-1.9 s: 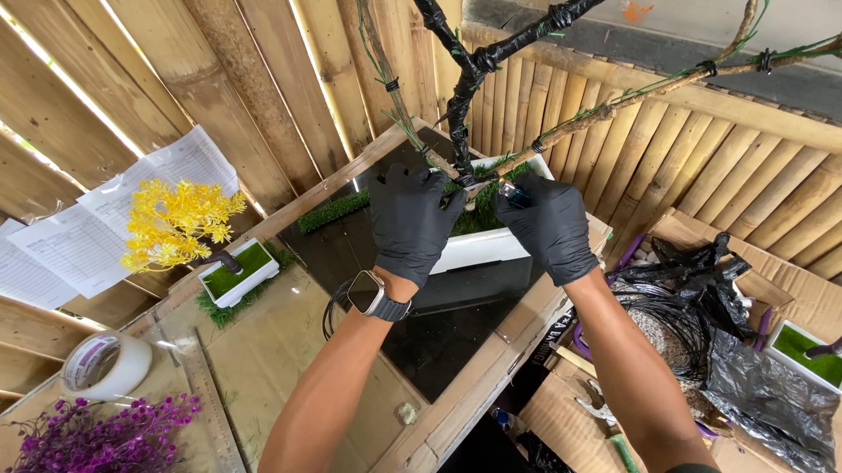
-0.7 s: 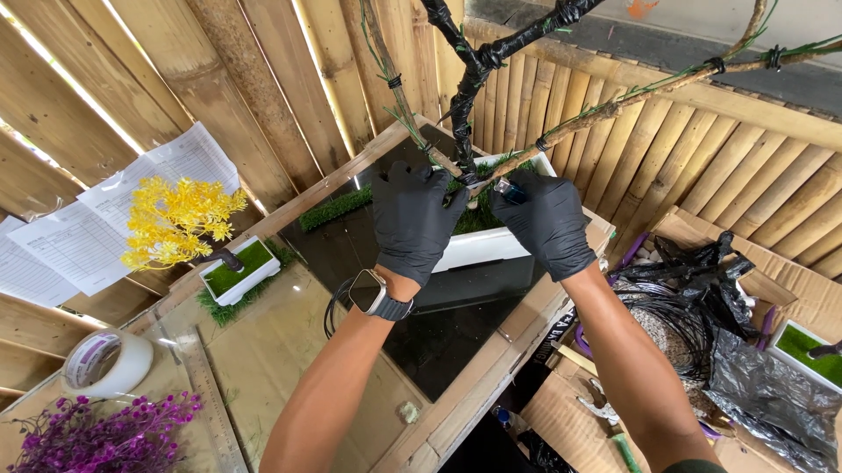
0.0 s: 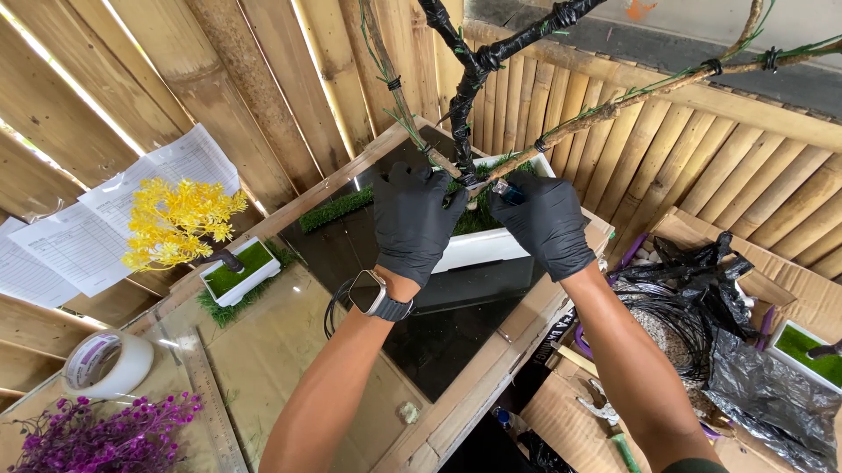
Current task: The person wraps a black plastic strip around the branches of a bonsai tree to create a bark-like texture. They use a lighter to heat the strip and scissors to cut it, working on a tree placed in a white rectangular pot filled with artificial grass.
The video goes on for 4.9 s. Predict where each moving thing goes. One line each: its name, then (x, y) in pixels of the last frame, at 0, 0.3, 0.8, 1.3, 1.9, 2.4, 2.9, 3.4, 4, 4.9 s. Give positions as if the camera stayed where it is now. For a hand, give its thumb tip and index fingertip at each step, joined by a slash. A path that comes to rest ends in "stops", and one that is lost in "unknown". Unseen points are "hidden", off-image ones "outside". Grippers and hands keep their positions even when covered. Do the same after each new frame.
blue lighter: (507, 191) (506, 190) (506, 192) (522, 211) (524, 221) (522, 225) (530, 230) (536, 236) (540, 240) (512, 274)
left hand: (480, 184)/(446, 151) (481, 183)/(448, 153) (479, 181)/(448, 155) (478, 182)/(441, 174) (478, 189)/(444, 167) (479, 194)/(445, 178) (470, 186)/(441, 219) (465, 188)/(445, 218) (468, 209)/(445, 227) (444, 283)/(431, 277)
right hand: (490, 194)/(506, 191) (490, 194)/(504, 192) (487, 192)/(505, 194) (502, 218)/(522, 203) (505, 221)/(516, 210) (505, 227)/(517, 212) (503, 229)/(513, 211) (509, 237)/(520, 218) (515, 241)/(528, 222) (500, 289)/(507, 262)

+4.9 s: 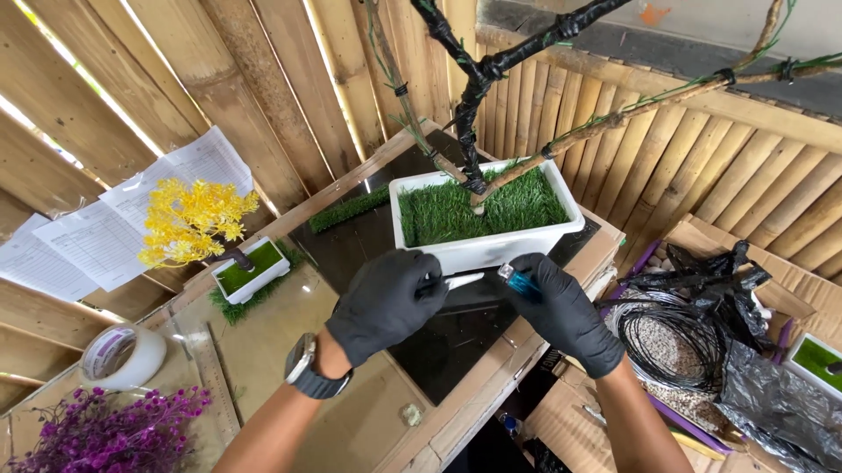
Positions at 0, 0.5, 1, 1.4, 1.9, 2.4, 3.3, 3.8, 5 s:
blue lighter: (517, 279) (491, 291) (515, 296) (494, 324) (370, 321) (315, 331) stops
green-handled scissors: (445, 285) (391, 351) (450, 341) (480, 325) (349, 311) (289, 335) hidden hidden (309, 326)
black plastic strip: hidden hidden hidden hidden hidden hidden (736, 261) (767, 245) (666, 252)
left hand: (449, 286)/(437, 280) (405, 351)/(399, 331) (462, 347)/(461, 328) (479, 324)/(476, 327) (360, 301)/(363, 302) (300, 314)/(283, 315) (359, 172)/(366, 183) (367, 189)/(373, 197) (627, 225)/(619, 224)
right hand: (507, 293)/(514, 267) (483, 299)/(480, 275) (508, 307)/(513, 289) (484, 336)/(494, 322) (466, 341)/(474, 306) (477, 341)/(479, 312) (672, 275)/(669, 250) (763, 253)/(773, 244) (702, 296)/(712, 282)

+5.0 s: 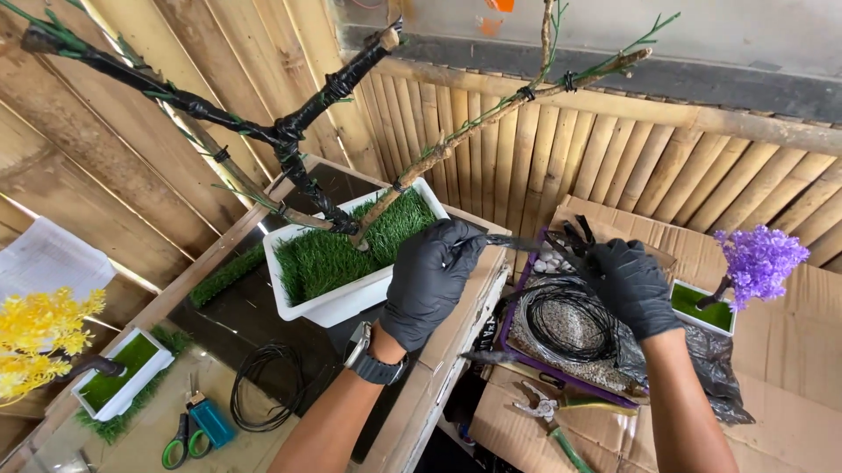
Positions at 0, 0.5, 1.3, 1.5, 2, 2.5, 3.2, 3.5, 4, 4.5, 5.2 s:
black plastic strip: (539, 246) (564, 313) (565, 305) (561, 310) (563, 308) (548, 307) (559, 312) (559, 309) (654, 231) (594, 292) (494, 314)
left hand: (489, 237)/(482, 238) (495, 262)/(489, 263) (497, 267)/(486, 274) (491, 275)/(483, 276) (515, 297)/(506, 286) (529, 297)/(529, 294) (508, 290)/(507, 296) (500, 284)/(499, 289) (496, 284)/(503, 271) (548, 316)/(548, 235) (347, 314)/(347, 310)
right hand: (585, 273)/(590, 258) (539, 357)/(540, 338) (493, 366)/(494, 364) (508, 349)/(510, 345) (584, 281)/(592, 279) (545, 258)/(553, 260) (658, 265)/(679, 238) (581, 306)/(555, 281) (724, 198)/(721, 197) (651, 251)/(630, 246) (583, 241)/(567, 234)

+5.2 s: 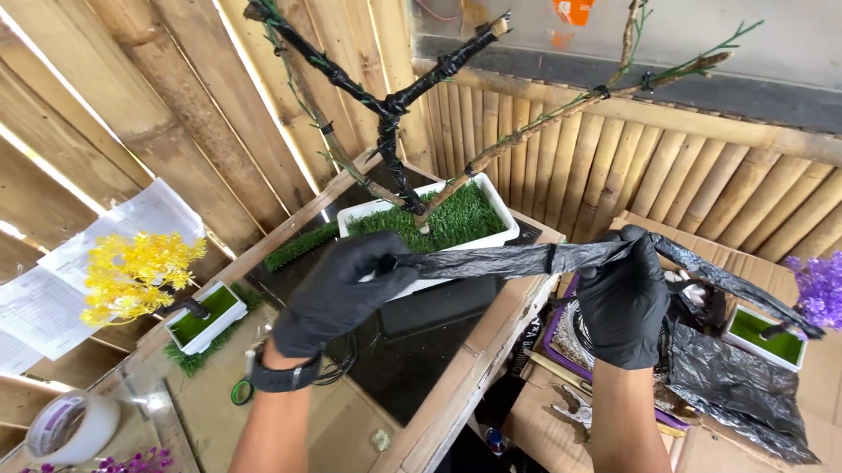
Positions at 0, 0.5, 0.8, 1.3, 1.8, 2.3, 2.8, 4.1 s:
black plastic strip: (566, 258) (520, 247) (488, 242) (476, 315) (501, 294) (466, 305) (461, 315) (479, 288)
left hand: (418, 270)/(418, 267) (317, 258)/(314, 250) (157, 224)/(148, 228) (465, 355)/(454, 340) (429, 291)/(430, 283) (446, 299)/(431, 290) (441, 320)/(440, 296) (427, 294)/(443, 275)
right hand: (641, 242)/(624, 235) (640, 244)/(633, 230) (633, 249)/(625, 242) (563, 283)/(564, 291) (491, 399)/(447, 371) (483, 310)/(484, 302) (496, 295)/(480, 309) (523, 291)/(516, 283)

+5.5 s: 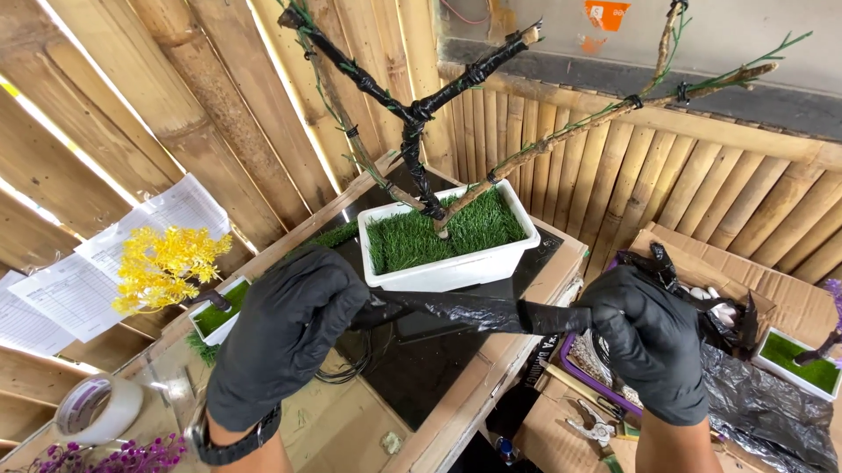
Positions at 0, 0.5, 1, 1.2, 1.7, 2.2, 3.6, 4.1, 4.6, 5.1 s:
black plastic strip: (474, 313) (444, 319) (429, 298) (430, 289) (424, 282) (487, 302) (411, 286) (491, 254) (462, 315) (467, 306)
left hand: (360, 287)/(354, 301) (427, 298)/(410, 306) (407, 288)/(395, 283) (386, 281)/(383, 276) (297, 234)/(310, 258) (477, 297)/(459, 295) (258, 289)/(269, 277) (136, 295)/(141, 283) (477, 346)/(443, 279) (436, 322)/(438, 300)
right hand: (598, 308)/(581, 315) (452, 347)/(457, 291) (467, 276)/(473, 290) (489, 275)/(468, 271) (516, 272)/(501, 255) (494, 293)/(494, 292) (555, 271)/(540, 261) (628, 243)/(617, 240) (474, 308)/(473, 295) (503, 299)/(489, 271)

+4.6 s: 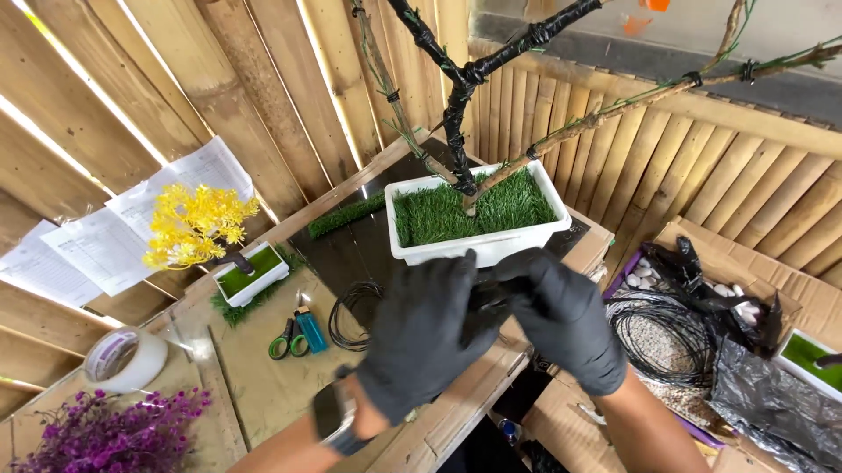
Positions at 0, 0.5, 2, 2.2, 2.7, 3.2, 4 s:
green-handled scissors: (289, 335) (289, 335) (289, 335) (289, 335) (289, 335) (289, 335) (293, 361)
black plastic strip: (489, 292) (495, 283) (479, 316) (489, 310) (488, 292) (285, 231) (202, 255)
left hand: (503, 324)/(473, 254) (463, 297)/(466, 275) (480, 321)/(470, 303) (475, 306)/(467, 303) (446, 282)/(442, 288) (234, 209)/(221, 214) (159, 245)/(145, 243)
right hand: (501, 286)/(502, 273) (531, 280)/(521, 250) (488, 307)/(480, 294) (509, 310)/(505, 292) (630, 440)/(629, 423) (557, 423)/(548, 413) (316, 368)/(304, 375)

